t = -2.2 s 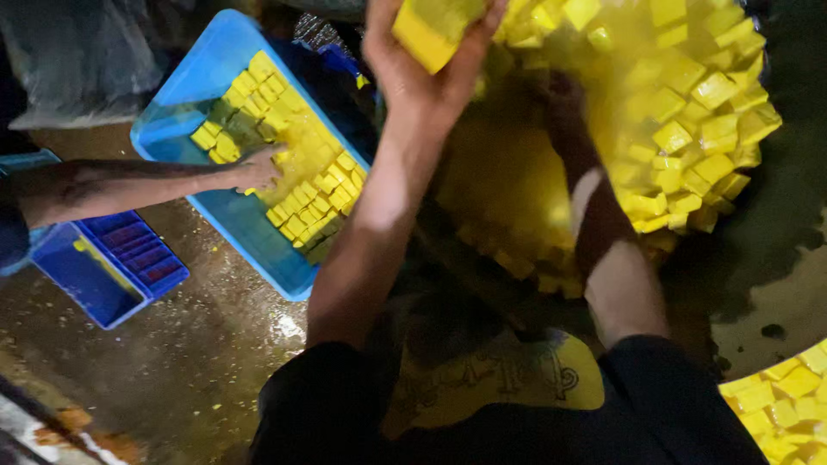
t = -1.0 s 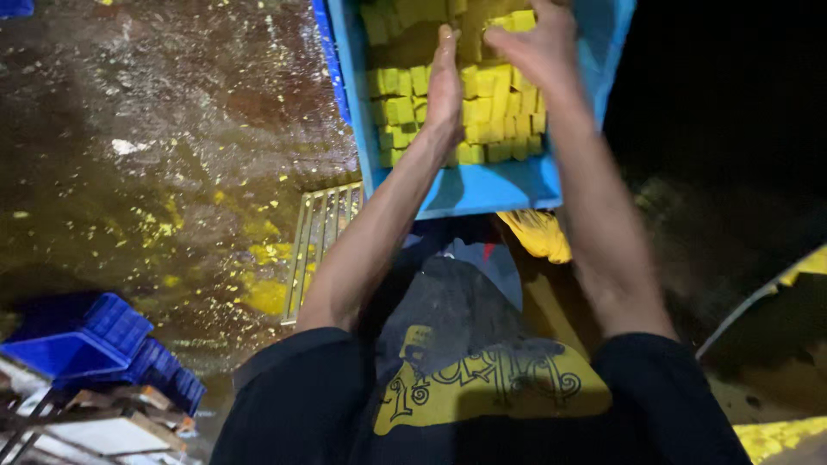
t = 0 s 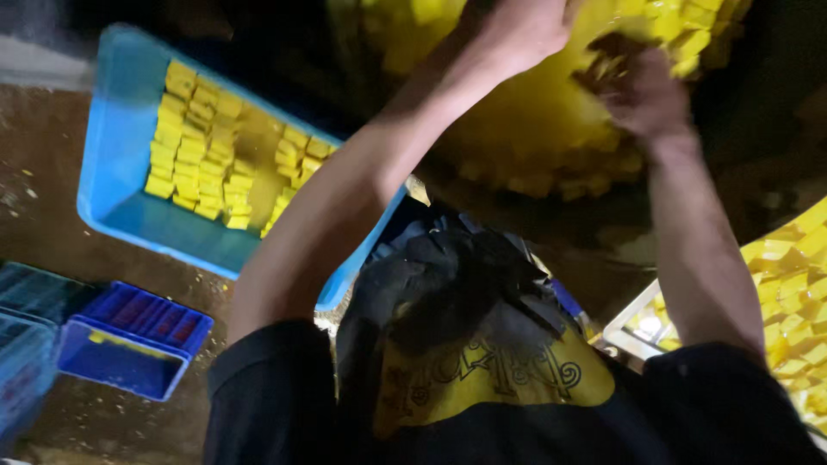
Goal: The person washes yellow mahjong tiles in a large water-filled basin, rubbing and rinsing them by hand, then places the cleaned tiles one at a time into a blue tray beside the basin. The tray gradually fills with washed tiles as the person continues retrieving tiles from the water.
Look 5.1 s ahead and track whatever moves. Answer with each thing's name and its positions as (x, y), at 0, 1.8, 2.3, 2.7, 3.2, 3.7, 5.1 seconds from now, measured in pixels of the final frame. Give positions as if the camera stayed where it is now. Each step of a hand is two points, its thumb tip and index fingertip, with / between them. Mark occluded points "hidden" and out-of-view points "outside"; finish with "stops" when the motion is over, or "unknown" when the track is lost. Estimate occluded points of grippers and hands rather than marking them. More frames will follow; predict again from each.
stack of yellow blocks: hidden outside outside (412, 29) (312, 100) (310, 196) hidden
small bunch of yellow blocks: hidden hidden hidden hidden (355, 158) (316, 197) hidden
right hand: (579, 71)/(582, 43) outside outside (443, 29)/(444, 7) (358, 166)/(337, 133) (304, 227)/(270, 188) (446, 212)/(438, 189)

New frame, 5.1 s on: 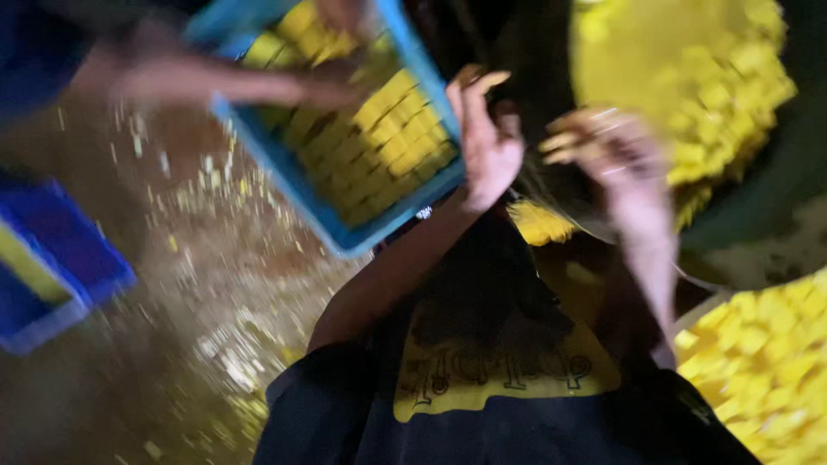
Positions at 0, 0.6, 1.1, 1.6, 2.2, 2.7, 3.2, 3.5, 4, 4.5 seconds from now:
stack of yellow blocks: hidden hidden hidden (647, 71) (747, 8) outside outside outside (384, 87) (297, 123)
small bunch of yellow blocks: hidden hidden hidden hidden hidden hidden hidden (583, 39) (398, 92) (315, 108)
left hand: (502, 115)/(498, 77) (596, 157)/(604, 150) (593, 144)/(599, 135) (628, 96)/(632, 70) (677, 19)/(703, 18) unknown
right hand: (587, 149)/(589, 126) (602, 162)/(615, 153) (656, 116)/(657, 111) (675, 67)/(667, 62) (678, 42)/(692, 39) (566, 31)/(574, 35) (515, 40)/(525, 40) (583, 39)/(574, 23) (394, 112)/(395, 55) (311, 110)/(305, 108)

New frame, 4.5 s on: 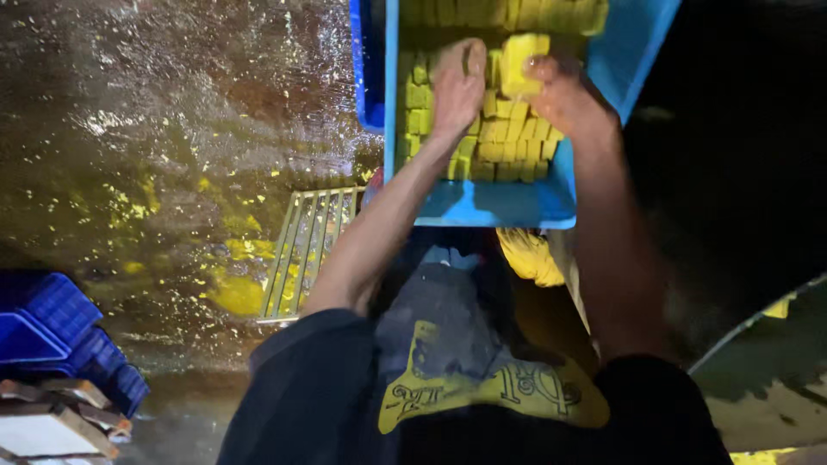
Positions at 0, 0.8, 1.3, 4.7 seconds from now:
stack of yellow blocks: (498, 71) (501, 91) hidden hidden
small bunch of yellow blocks: (523, 65) (531, 95) hidden hidden
left hand: (487, 46)/(476, 32) (465, 81)/(427, 38) (799, 317)/(808, 302) unknown
right hand: (520, 68)/(508, 50) (547, 82)/(553, 56) (778, 373)/(794, 367) (756, 315)/(771, 291)

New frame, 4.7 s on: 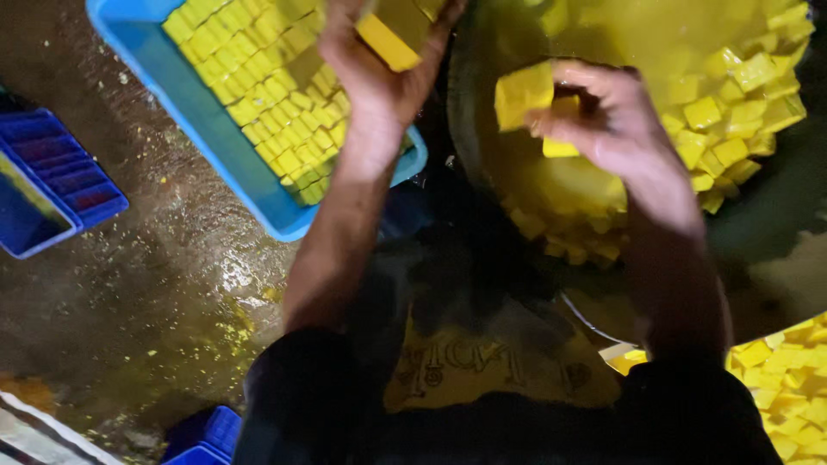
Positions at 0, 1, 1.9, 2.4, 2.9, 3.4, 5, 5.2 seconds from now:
small bunch of yellow blocks: (536, 106) (318, 178) hidden hidden hidden hidden hidden hidden
stack of yellow blocks: hidden hidden hidden hidden hidden (612, 40) outside outside
right hand: (534, 126)/(536, 93) (315, 163)/(325, 151) (625, 187)/(635, 173) (605, 144)/(601, 134) unknown

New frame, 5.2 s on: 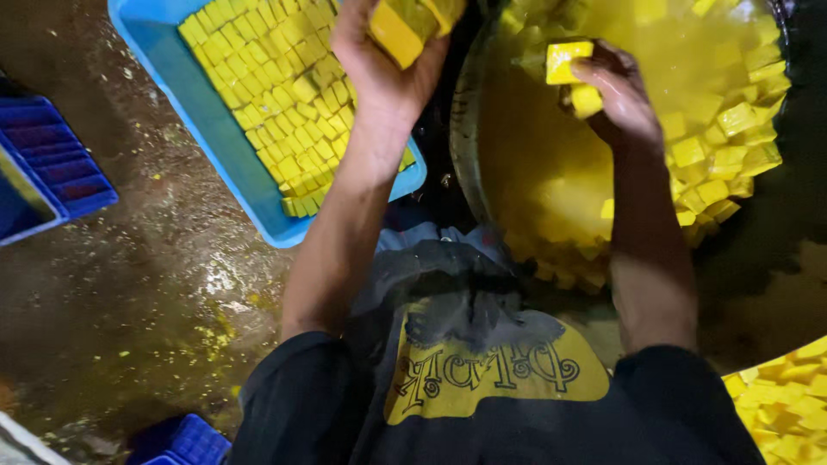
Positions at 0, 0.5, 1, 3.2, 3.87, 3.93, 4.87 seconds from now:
stack of yellow blocks: (411, 23) (413, 102) (365, 164) hidden hidden hidden hidden
small bunch of yellow blocks: (572, 74) (426, 127) (383, 160) hidden hidden hidden hidden
stack of yellow blocks: hidden hidden hidden hidden (603, 89) (595, 69) hidden
left hand: (393, 4)/outside (393, 84)/(414, 43) (332, 135)/(357, 123) (560, 116)/(564, 103) (630, 83)/(628, 70) (625, 65)/(623, 51) unknown
right hand: (561, 70)/(566, 47) (396, 128)/(402, 83) (369, 172)/(397, 135) (628, 94)/(632, 73) (611, 120)/(616, 92) (588, 133)/(604, 100) (561, 103)/(566, 80)

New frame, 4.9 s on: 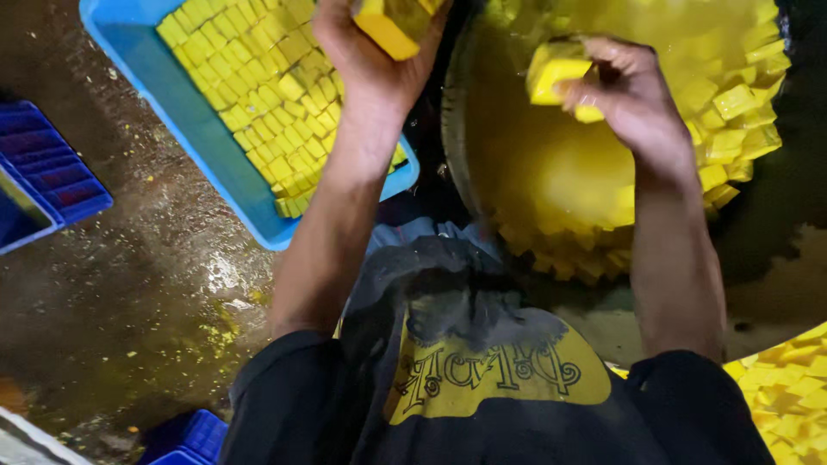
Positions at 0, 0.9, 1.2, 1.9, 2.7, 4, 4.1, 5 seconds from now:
stack of yellow blocks: hidden (350, 138) (372, 159) hidden hidden hidden hidden hidden
small bunch of yellow blocks: (563, 80) (347, 142) (378, 157) hidden hidden hidden hidden hidden
right hand: (560, 89)/(564, 64) (325, 152)/(335, 116) (340, 152)/(356, 109) (625, 183)/(644, 174) (640, 102)/(646, 101) (646, 140)/(641, 134) (638, 157)/(634, 141) (577, 131)/(574, 106)

